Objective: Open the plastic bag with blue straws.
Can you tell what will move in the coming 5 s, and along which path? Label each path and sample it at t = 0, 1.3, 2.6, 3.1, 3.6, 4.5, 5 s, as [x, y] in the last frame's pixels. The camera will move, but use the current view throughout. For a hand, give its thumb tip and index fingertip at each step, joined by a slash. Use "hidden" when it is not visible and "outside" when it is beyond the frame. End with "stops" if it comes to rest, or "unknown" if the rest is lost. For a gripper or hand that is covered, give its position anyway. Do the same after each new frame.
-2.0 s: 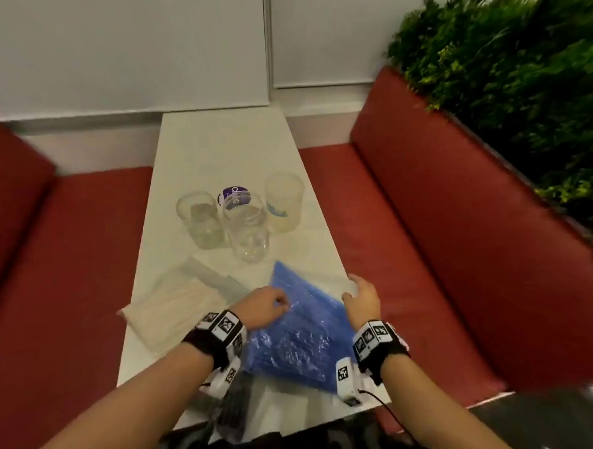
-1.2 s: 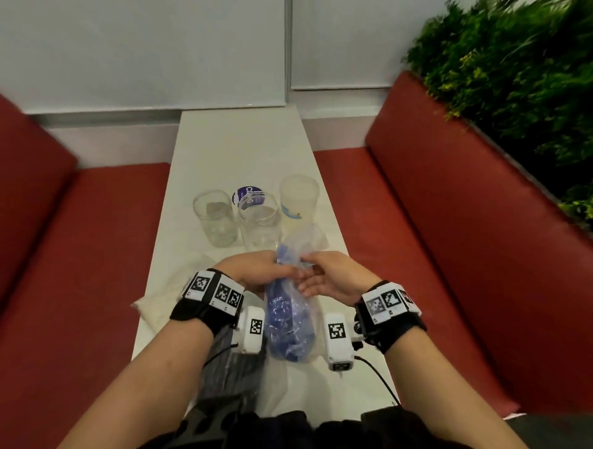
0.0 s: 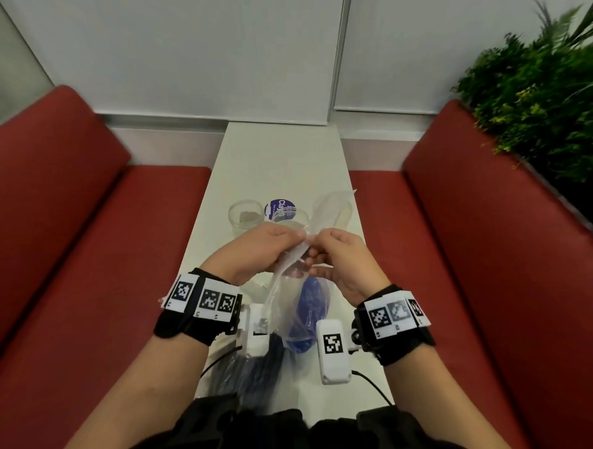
clear plastic bag of blue straws: [304, 296] [312, 291] [315, 274] [320, 276] [349, 275] [333, 304] [336, 312]
left hand: [303, 231]/[311, 253] [291, 212]/[297, 210] [245, 197]/[251, 196] [265, 202]/[271, 200] [330, 180]/[326, 233] [334, 229]/[341, 234] [332, 269]/[315, 263]
right hand: [310, 238]/[308, 244] [291, 202]/[284, 194] [402, 210]/[397, 216] [382, 233]/[373, 214] [362, 199]/[361, 207] [360, 253]/[360, 257] [373, 268]/[387, 270]

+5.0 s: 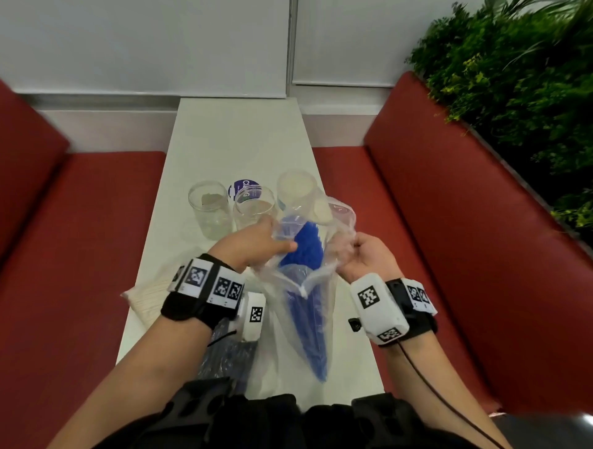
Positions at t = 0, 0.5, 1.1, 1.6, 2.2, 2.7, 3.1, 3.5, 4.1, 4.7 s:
clear plastic bag of blue straws: [306, 282] [302, 275] [297, 290] [302, 302] [307, 278] [310, 267] [311, 269] [309, 270] [306, 282] [308, 275]
left hand: [299, 241]/[282, 238] [285, 242]/[294, 241] [278, 233]/[287, 254] [308, 245]/[305, 245] [266, 231]/[265, 228] [267, 249]/[284, 221] [285, 225]/[290, 241] [287, 225]/[292, 243] [289, 254]/[291, 255] [283, 259]/[286, 260]
right hand: [338, 236]/[351, 237] [334, 242]/[334, 251] [328, 233]/[327, 260] [323, 231]/[329, 263] [334, 260]/[351, 266] [346, 269]/[341, 261] [347, 252]/[333, 257] [343, 243]/[334, 266] [345, 255]/[341, 256] [349, 256]/[348, 253]

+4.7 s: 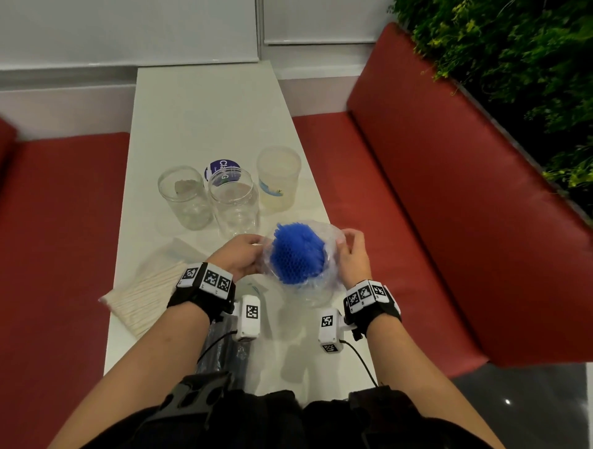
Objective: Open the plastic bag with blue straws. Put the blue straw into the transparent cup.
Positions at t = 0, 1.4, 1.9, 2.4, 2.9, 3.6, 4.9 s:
clear plastic bag of blue straws: [299, 262] [290, 268] [293, 259] [293, 252] [293, 251] [292, 248] [294, 244]
bunch of blue straws: hidden hidden hidden [311, 204] [296, 214] [308, 201] [308, 67]
left hand: [271, 248]/[274, 248] [255, 267]/[260, 256] [249, 254]/[254, 243] [247, 246]/[252, 234] [250, 241]/[256, 229] [245, 235]/[251, 225] [243, 233]/[250, 216]
right hand: [342, 239]/[340, 235] [304, 256]/[302, 245] [306, 245]/[302, 229] [303, 222]/[299, 216] [287, 225]/[284, 216] [297, 214]/[298, 206] [278, 71]/[294, 73]

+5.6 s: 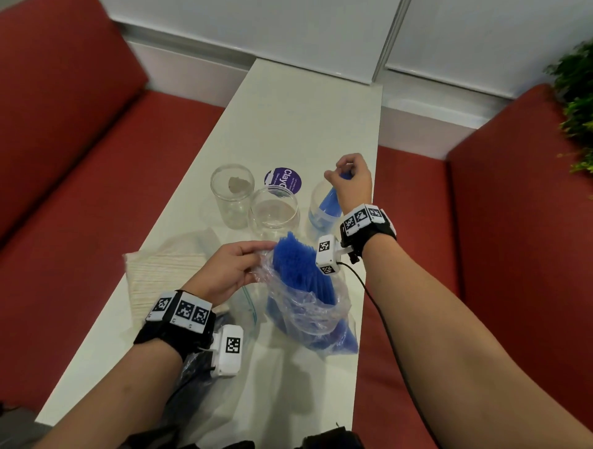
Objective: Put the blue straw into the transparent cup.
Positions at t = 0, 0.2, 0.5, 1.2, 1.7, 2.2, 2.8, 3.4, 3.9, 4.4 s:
clear plastic bag of blue straws: [306, 296] [305, 297] [303, 300] [292, 314] [295, 315] [294, 315] [294, 318] [294, 310] [296, 311] [302, 312]
bunch of blue straws: hidden hidden hidden [318, 291] [329, 284] [326, 285] [339, 282] [329, 279] [373, 253] [373, 161]
left hand: [260, 264]/[276, 249] [259, 264]/[275, 249] [256, 266]/[272, 252] [252, 280]/[270, 267] [252, 282]/[269, 266] [252, 281]/[270, 268] [250, 279]/[268, 269] [250, 272]/[269, 261] [250, 273]/[269, 263] [256, 271]/[275, 262]
right hand: [329, 177]/[337, 169] [324, 176]/[328, 170] [363, 178]/[363, 164] [306, 303]/[308, 281] [312, 287]/[316, 281] [307, 286]/[308, 291] [313, 264]/[325, 283] [306, 274]/[312, 287] [359, 211]/[359, 239] [358, 132]/[366, 149]

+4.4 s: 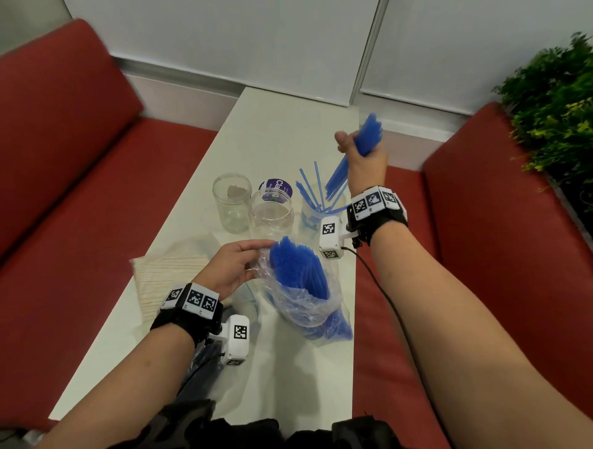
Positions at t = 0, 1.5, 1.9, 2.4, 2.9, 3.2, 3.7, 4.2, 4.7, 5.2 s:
bunch of blue straws: [352, 157] [314, 197] [314, 197] [314, 197] [314, 197] [314, 197] [314, 197] [314, 197] hidden hidden
bunch of blue straws: hidden hidden hidden [328, 261] [331, 265] [327, 262] [354, 218] [364, 159] [332, 186] [337, 192]
right hand: [338, 133]/[345, 146] [313, 284]/[308, 266] [308, 288]/[313, 278] [311, 247]/[313, 247] [310, 267]/[319, 271] [314, 267]/[323, 273] [335, 216]/[339, 225] [352, 151]/[353, 155] [321, 175]/[335, 167] [306, 196]/[329, 165]

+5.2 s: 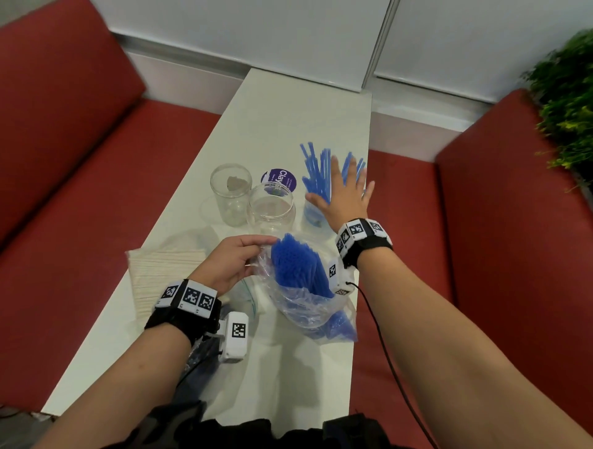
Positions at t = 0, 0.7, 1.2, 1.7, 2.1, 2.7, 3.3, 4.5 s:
clear plastic bag of blue straws: [304, 289] [300, 290] [296, 293] [295, 293] [292, 291] [295, 289] [298, 295] [301, 283]
bunch of blue straws: hidden hidden [319, 279] [312, 285] [320, 264] [335, 252] [349, 231] [338, 173]
right hand: [309, 193]/[335, 160] [336, 227]/[326, 213] [306, 285]/[301, 279] [302, 295]/[295, 286] [304, 268]/[305, 256] [311, 246]/[317, 251] [334, 204]/[335, 225] [338, 152]/[338, 137]

